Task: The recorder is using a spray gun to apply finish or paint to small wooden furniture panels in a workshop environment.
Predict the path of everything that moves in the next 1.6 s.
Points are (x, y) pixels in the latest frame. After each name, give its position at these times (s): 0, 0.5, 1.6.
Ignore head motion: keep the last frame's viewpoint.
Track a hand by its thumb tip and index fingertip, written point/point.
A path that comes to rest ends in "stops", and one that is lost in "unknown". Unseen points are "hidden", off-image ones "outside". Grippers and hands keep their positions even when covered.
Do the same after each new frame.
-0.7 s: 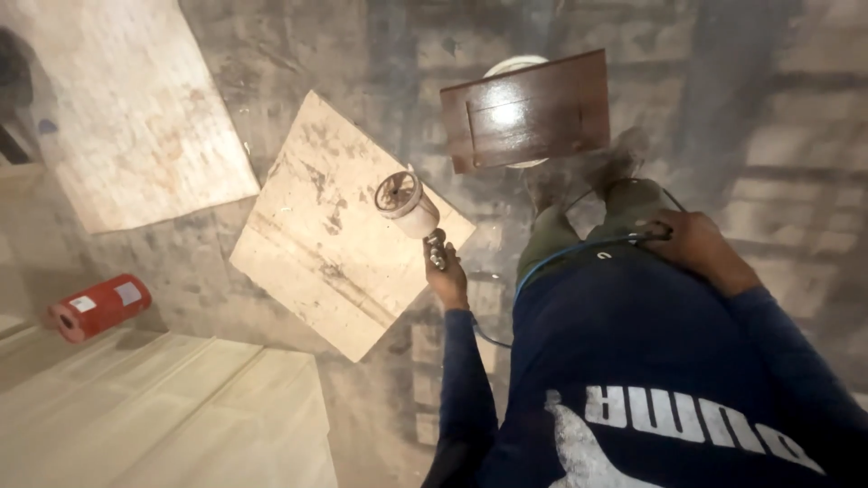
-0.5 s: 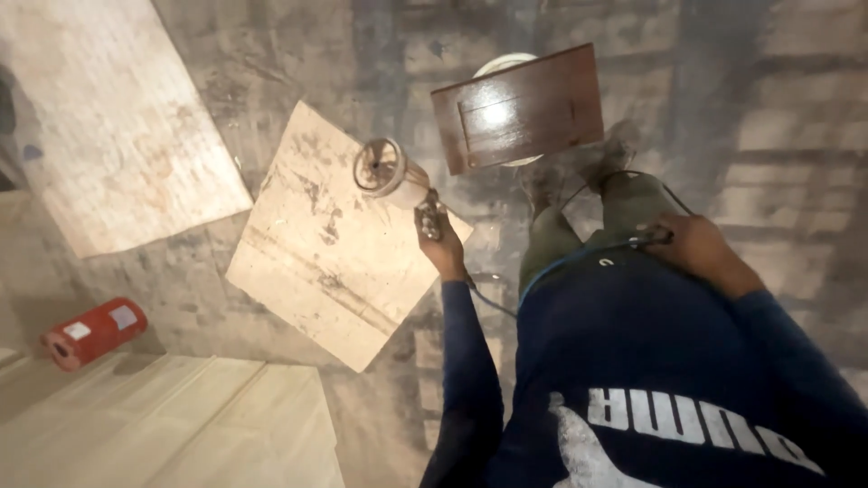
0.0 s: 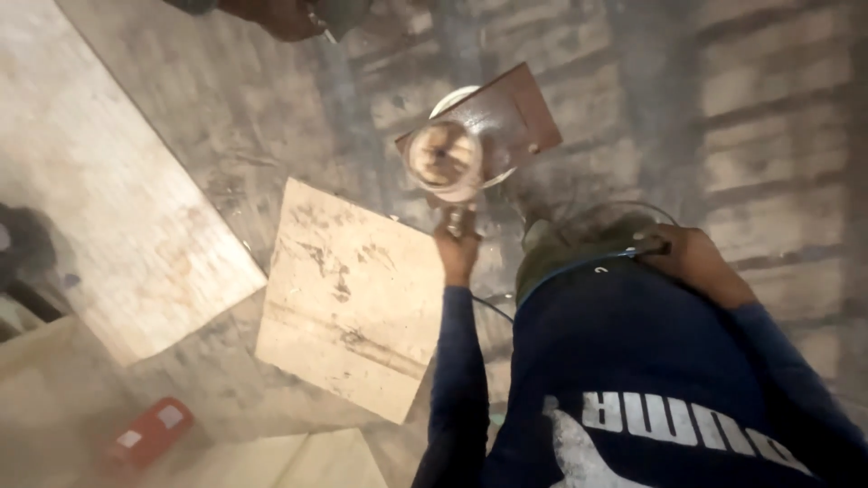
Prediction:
spray gun with paint cup: (449, 176) (573, 221) (617, 246)
blue air hose: (572, 266) (596, 258) (591, 264)
left hand: (472, 211)/(469, 207) (551, 249)/(549, 230) (585, 271)/(587, 256)
right hand: (644, 259)/(645, 237) (643, 264)/(643, 246) (605, 273)/(613, 260)

